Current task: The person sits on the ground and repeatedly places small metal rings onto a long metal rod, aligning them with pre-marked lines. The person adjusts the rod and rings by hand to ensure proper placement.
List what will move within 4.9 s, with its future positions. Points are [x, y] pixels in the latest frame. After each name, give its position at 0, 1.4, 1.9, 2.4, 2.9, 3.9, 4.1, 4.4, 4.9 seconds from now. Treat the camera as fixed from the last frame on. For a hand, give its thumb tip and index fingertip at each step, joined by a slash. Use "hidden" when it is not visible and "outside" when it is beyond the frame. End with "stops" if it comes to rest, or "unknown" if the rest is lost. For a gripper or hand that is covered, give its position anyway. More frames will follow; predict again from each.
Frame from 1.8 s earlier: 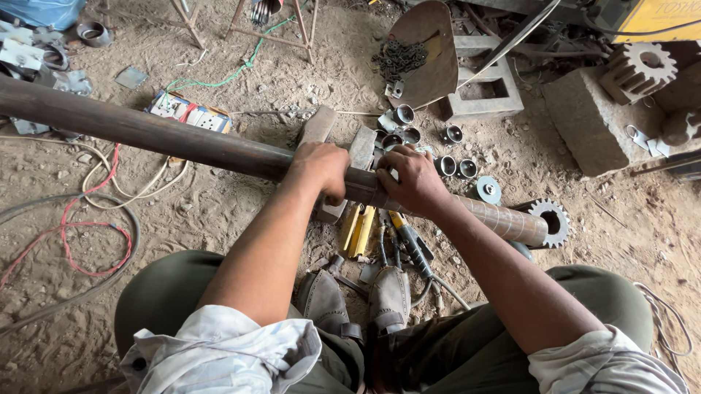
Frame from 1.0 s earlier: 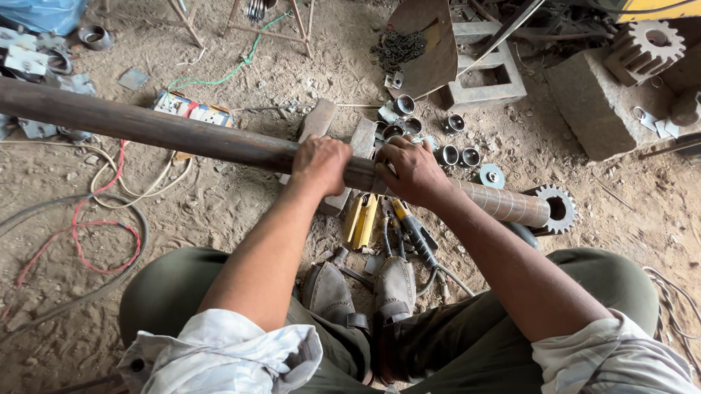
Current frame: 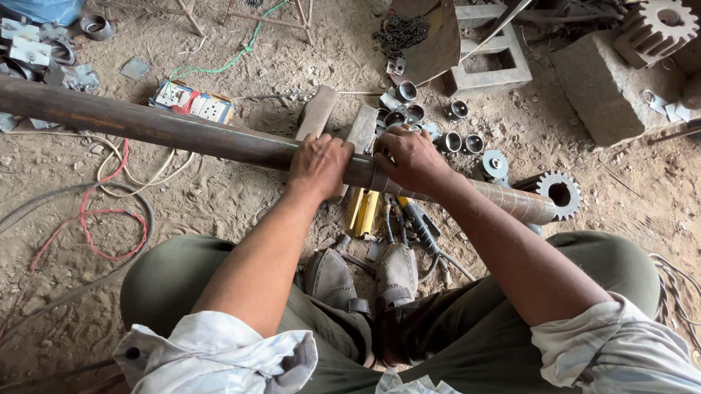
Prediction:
long rusty metal pipe with white marks: [276, 153] [266, 150] [260, 156] [262, 157] [264, 159] [263, 155] [264, 156] [267, 153] [262, 157]
left hand: [326, 164]/[338, 156] [321, 169]/[336, 155] [321, 190]/[327, 171] [324, 175]/[339, 164] [329, 200]/[335, 178] [335, 196]/[333, 176] [337, 198]/[336, 174] [333, 175]/[342, 164] [335, 200]/[331, 187]
right hand: [375, 157]/[383, 153] [377, 158]/[385, 160] [373, 161]/[378, 161] [375, 165]/[381, 164] [376, 171]/[380, 163] [373, 169]/[378, 164] [376, 161]/[380, 157] [378, 158]/[383, 156] [368, 172]/[374, 166]

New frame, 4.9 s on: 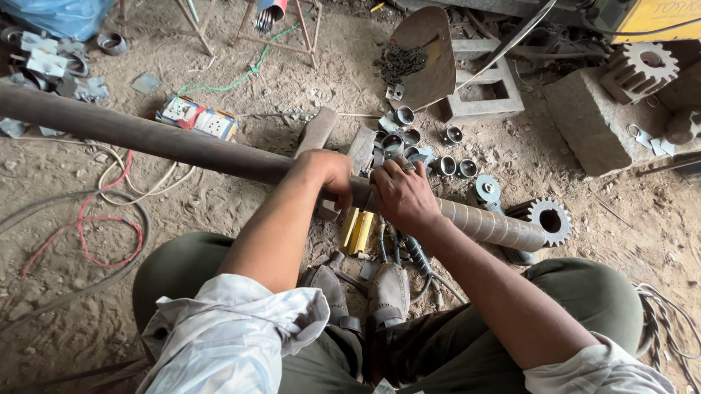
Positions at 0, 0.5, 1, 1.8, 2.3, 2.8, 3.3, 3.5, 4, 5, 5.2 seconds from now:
long rusty metal pipe with white marks: [274, 169] [274, 172] [275, 166] [329, 199] [339, 164] [356, 169] [348, 179] [345, 178] [330, 170] [319, 171] [320, 170]
left hand: [340, 212]/[336, 200] [334, 208]/[343, 182] [332, 204]/[330, 200] [392, 195]/[400, 161] [397, 169]/[401, 145] [385, 203]/[392, 174] [364, 184]/[383, 147] [368, 192]/[388, 153] [368, 199]/[386, 161] [366, 203]/[386, 162] [364, 205]/[387, 164]
right hand: [372, 186]/[378, 180] [378, 181]/[383, 179] [367, 199]/[365, 193] [489, 148]/[492, 148] [547, 189]/[549, 184] [568, 192]/[569, 194] [587, 213]/[582, 207] [557, 212]/[553, 207] [551, 217]/[549, 211] [556, 213]/[552, 210] [554, 204]/[552, 201]

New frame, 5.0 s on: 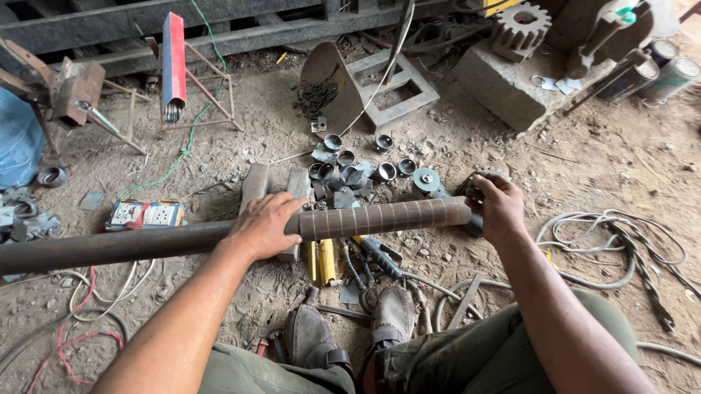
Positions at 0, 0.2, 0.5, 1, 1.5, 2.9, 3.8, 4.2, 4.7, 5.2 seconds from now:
left hand: [299, 244]/[303, 198] [299, 246]/[305, 199] [299, 246]/[306, 201] [295, 253]/[302, 201] [297, 255]/[301, 208] [300, 231]/[300, 207] [300, 233]/[300, 214] [299, 238]/[295, 224] [301, 252]/[295, 229] [305, 246]/[297, 214]
right hand: [477, 177]/[475, 175] [469, 170]/[468, 168] [448, 162]/[448, 155] [469, 183]/[469, 180] [462, 186]/[461, 184] [465, 183]/[460, 184] [471, 180]/[467, 181] stops

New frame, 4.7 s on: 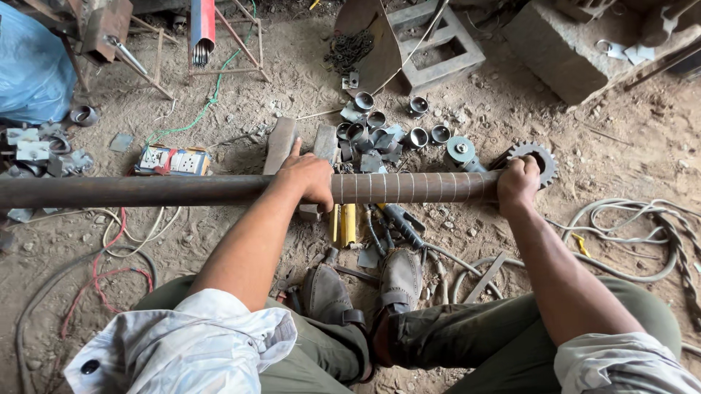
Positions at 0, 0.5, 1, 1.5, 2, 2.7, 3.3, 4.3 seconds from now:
left hand: [326, 211]/[321, 188] [330, 206]/[325, 173] [316, 208]/[315, 184] [320, 217]/[317, 167] [318, 214]/[325, 167] [326, 218]/[322, 171] [317, 203]/[317, 186] [319, 206]/[316, 186]

